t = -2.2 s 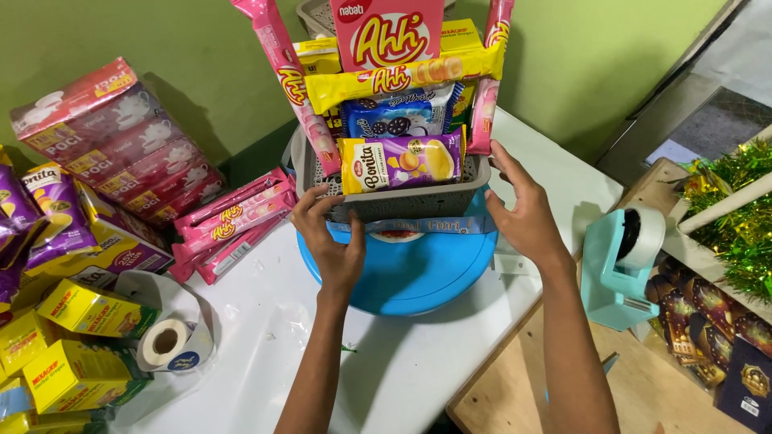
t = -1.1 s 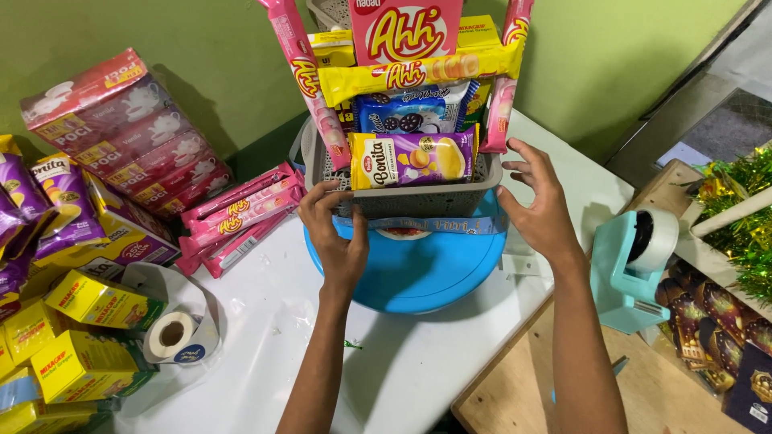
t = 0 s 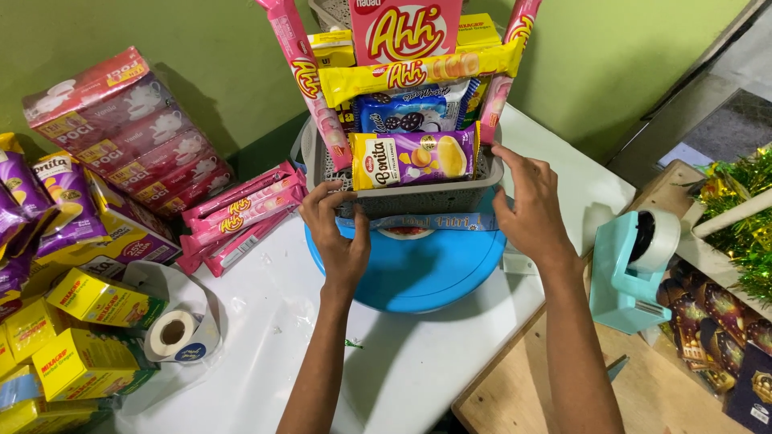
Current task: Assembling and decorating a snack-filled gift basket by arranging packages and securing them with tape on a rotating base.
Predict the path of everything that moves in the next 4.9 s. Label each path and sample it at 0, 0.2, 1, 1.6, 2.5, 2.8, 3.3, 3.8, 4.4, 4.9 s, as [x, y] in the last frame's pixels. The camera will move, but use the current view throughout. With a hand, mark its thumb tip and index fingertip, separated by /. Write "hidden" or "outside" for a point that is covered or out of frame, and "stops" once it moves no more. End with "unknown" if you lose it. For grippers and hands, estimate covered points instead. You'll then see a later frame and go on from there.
blue printed ribbon: [421, 222] [421, 220] [420, 223] [457, 220] stops
piece of clear tape: hidden hidden hidden hidden hidden [636, 296] [644, 318] [627, 330] [562, 247] [489, 197]
left hand: [352, 205]/[355, 199] [352, 205]/[356, 201] [351, 205]/[353, 200] [608, 288]/[613, 261] [631, 315]/[645, 274] [632, 315]/[646, 275] [627, 316]/[637, 272] [608, 314]/[634, 280] [563, 245]/[566, 226] [482, 196]/[494, 184]
right hand: [502, 194]/[491, 152] [490, 198]/[489, 146] [496, 199]/[493, 167] [605, 227]/[609, 213] [651, 305]/[658, 280] [655, 297]/[658, 284] [658, 324]/[664, 332] [639, 332]/[650, 345] [553, 259]/[571, 252] [491, 207]/[502, 193]

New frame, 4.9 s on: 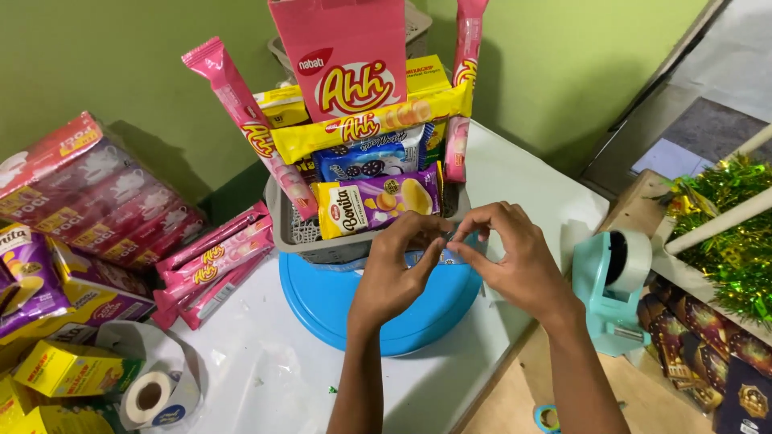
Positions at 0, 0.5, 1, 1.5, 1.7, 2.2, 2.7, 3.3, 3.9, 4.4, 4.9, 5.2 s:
piece of clear tape: [450, 239] [434, 235] [440, 225] [427, 218] [435, 212] [455, 184] [449, 183] [445, 180] [446, 183] hidden hidden hidden
left hand: [443, 239]/[454, 226] [427, 234]/[418, 221] [433, 236]/[431, 224] [411, 220]/[403, 209] [422, 213]/[410, 199] [448, 176]/[436, 156] [442, 172]/[430, 152] [444, 178]/[435, 153] [444, 191]/[438, 160] [439, 186]/[445, 169] [435, 178]/[437, 162] [437, 168]/[437, 164]
right hand: [455, 246]/[462, 234] [445, 250]/[448, 233] [440, 244]/[449, 213] [477, 204]/[499, 166] [473, 191]/[479, 164] [457, 195]/[458, 170] [454, 197]/[453, 176] [453, 200]/[446, 175] [454, 200]/[446, 174] [458, 204]/[443, 174] stops

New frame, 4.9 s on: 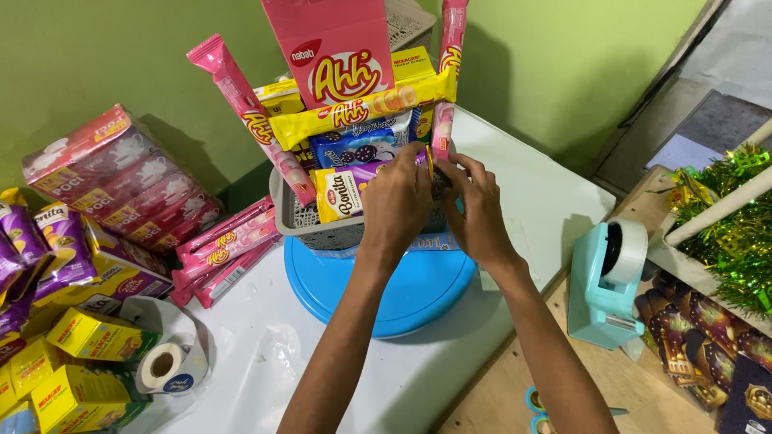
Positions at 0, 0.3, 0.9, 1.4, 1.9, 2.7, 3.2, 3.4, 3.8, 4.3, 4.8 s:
blue printed ribbon: [425, 244] [425, 244] [425, 244] [425, 244] [425, 244] [425, 244] [425, 244] [425, 244] [381, 249] stops
left hand: [423, 165]/[426, 149] [427, 156]/[428, 154] [430, 157]/[423, 153] [431, 163]/[421, 150] [433, 171]/[426, 150] [434, 176]/[423, 149] [376, 201]/[380, 187] [265, 252]/[256, 242] [300, 246]/[284, 226] [313, 246]/[297, 223] [312, 244]/[299, 231]
right hand: [449, 190]/[434, 162] [450, 192]/[430, 166] [449, 195]/[431, 165] [448, 190]/[448, 149] [448, 188]/[440, 156] [451, 191]/[432, 157] [464, 183]/[461, 155] [463, 188]/[475, 154] [415, 230]/[456, 180] [428, 231]/[445, 188] [431, 230]/[441, 187]

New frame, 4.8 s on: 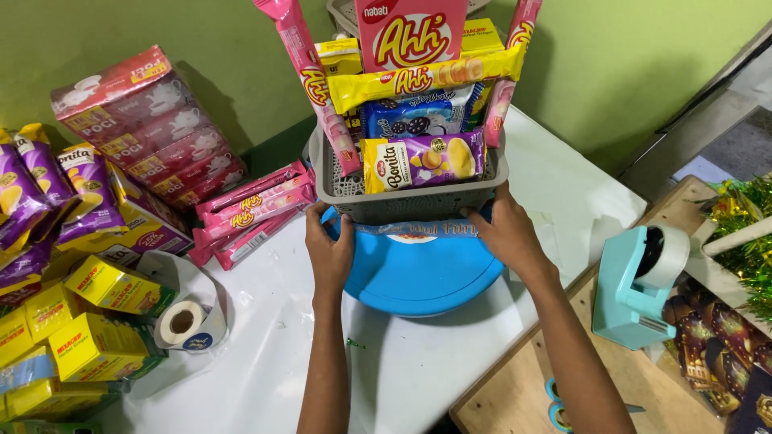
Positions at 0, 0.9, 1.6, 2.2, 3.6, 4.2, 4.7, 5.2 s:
gray basket filled with snacks: [411, 152] [411, 153] [394, 157] [395, 158] [409, 159] stops
blue printed ribbon: [416, 228] [439, 232] [422, 231] [446, 229] [452, 220] [428, 239] [416, 230] [436, 242]
left hand: [343, 217]/[331, 202] [410, 217]/[427, 201] [360, 199]/[378, 195] [366, 202]/[377, 195] [394, 202]/[403, 191] [511, 257]/[493, 229] [470, 244]/[482, 227] [472, 252]/[462, 248]
right hand: [470, 215]/[485, 173] [491, 232]/[493, 211] [458, 237]/[478, 216] [524, 219]/[508, 202] [536, 207]/[535, 205] [522, 229]/[521, 224] [508, 235]/[494, 199] [498, 248]/[502, 255]

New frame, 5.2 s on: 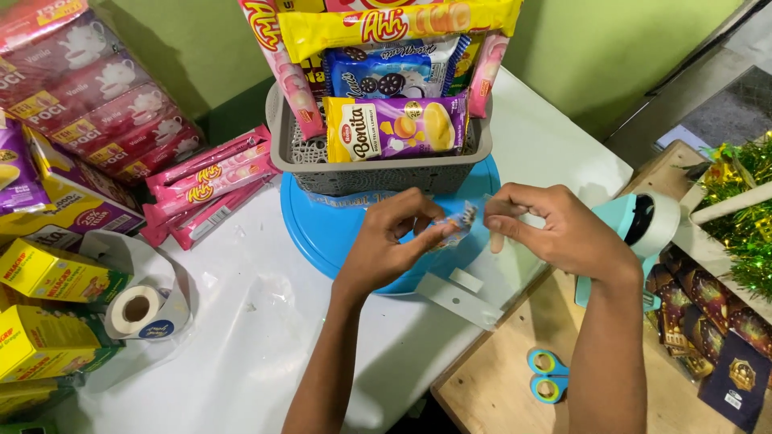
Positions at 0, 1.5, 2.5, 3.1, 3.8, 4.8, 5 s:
blue printed ribbon: [416, 217] [419, 231] [414, 254] [409, 256] [419, 255] [438, 187] [437, 189]
left hand: [456, 227]/[445, 222] [429, 216]/[439, 224] [441, 241]/[414, 257] [445, 260]/[451, 248] [423, 213]/[426, 193] [380, 179]/[391, 158] [385, 180]/[389, 158]
right hand: [484, 221]/[488, 229] [448, 238]/[465, 241] [487, 211]/[495, 203] [526, 302]/[498, 207] [516, 221]/[521, 224] [578, 176]/[569, 183] [576, 178]/[567, 185]

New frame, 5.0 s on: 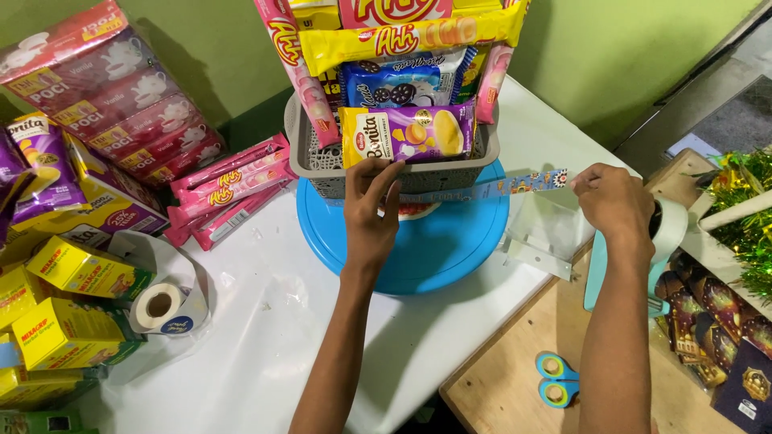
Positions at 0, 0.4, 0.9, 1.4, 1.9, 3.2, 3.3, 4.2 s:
gray basket filled with snacks: [393, 127] [389, 127] [379, 133] [385, 131] [377, 133] [382, 128] [380, 127] [400, 124]
blue printed ribbon: [446, 194] [447, 196] [443, 218] [434, 218] [421, 216] [422, 218] [420, 216] [402, 219]
left hand: [396, 184]/[400, 163] [373, 179]/[380, 165] [351, 176]/[365, 171] [337, 169]/[345, 164] [309, 164]/[314, 150] [352, 212]/[335, 183] [348, 209]/[334, 181] [327, 188]/[332, 162]
right hand: [583, 185]/[574, 192] [568, 174]/[564, 182] [536, 185]/[529, 181] [529, 192]/[523, 174] [487, 198]/[479, 165] [474, 188]/[464, 168] [474, 186]/[460, 167] [481, 212]/[469, 184]

